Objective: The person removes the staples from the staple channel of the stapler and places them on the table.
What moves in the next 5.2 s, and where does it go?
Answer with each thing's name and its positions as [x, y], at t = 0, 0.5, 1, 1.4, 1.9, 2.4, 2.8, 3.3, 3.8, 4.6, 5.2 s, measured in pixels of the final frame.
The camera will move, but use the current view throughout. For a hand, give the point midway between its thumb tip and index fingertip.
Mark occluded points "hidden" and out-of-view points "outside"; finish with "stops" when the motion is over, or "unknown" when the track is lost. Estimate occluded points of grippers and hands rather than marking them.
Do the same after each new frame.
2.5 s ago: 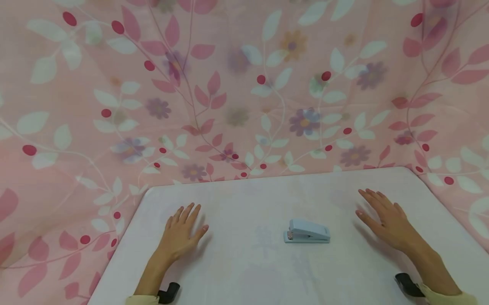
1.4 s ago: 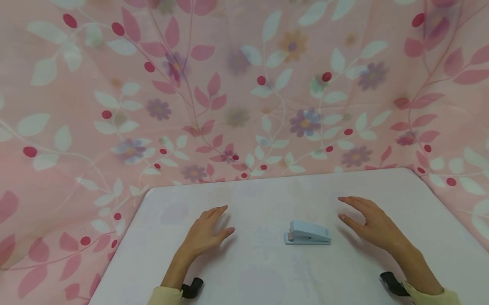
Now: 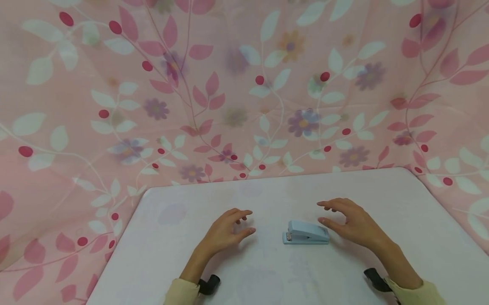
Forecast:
left hand: [252, 224] [260, 223] [267, 224] [275, 225] [283, 228] [288, 230] [289, 232] stops
right hand: [318, 215] [311, 217] [308, 219] [303, 220] [298, 225] [296, 229] [295, 231] [296, 232] [298, 229] [309, 225] [321, 222]

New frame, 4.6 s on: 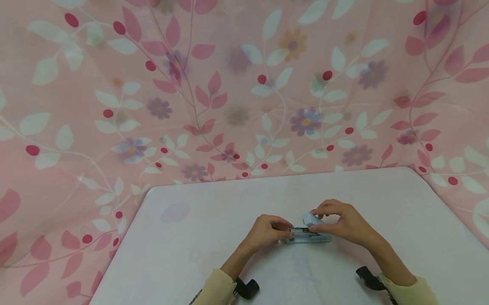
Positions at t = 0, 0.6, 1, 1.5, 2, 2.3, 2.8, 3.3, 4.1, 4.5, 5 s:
light blue stapler: [310, 234] [312, 234] [315, 233] [316, 233] [322, 233] [325, 234] stops
right hand: [311, 224] [323, 221] [329, 219] [337, 220] [354, 222] [362, 224] [363, 229] stops

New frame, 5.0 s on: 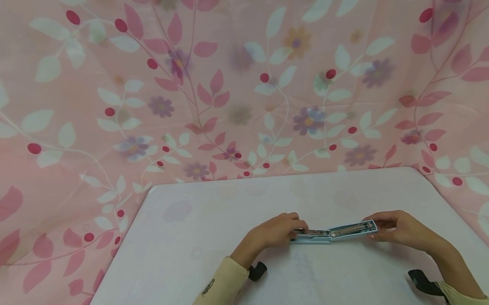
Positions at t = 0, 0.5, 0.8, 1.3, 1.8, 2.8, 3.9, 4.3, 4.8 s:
silver strip of staples: hidden hidden hidden [301, 231] [299, 229] [298, 227] [296, 221] [283, 220] [263, 228]
left hand: [301, 237] [300, 237] [301, 237] [300, 236] [299, 232] [302, 230] [300, 224] [284, 225] [261, 232]

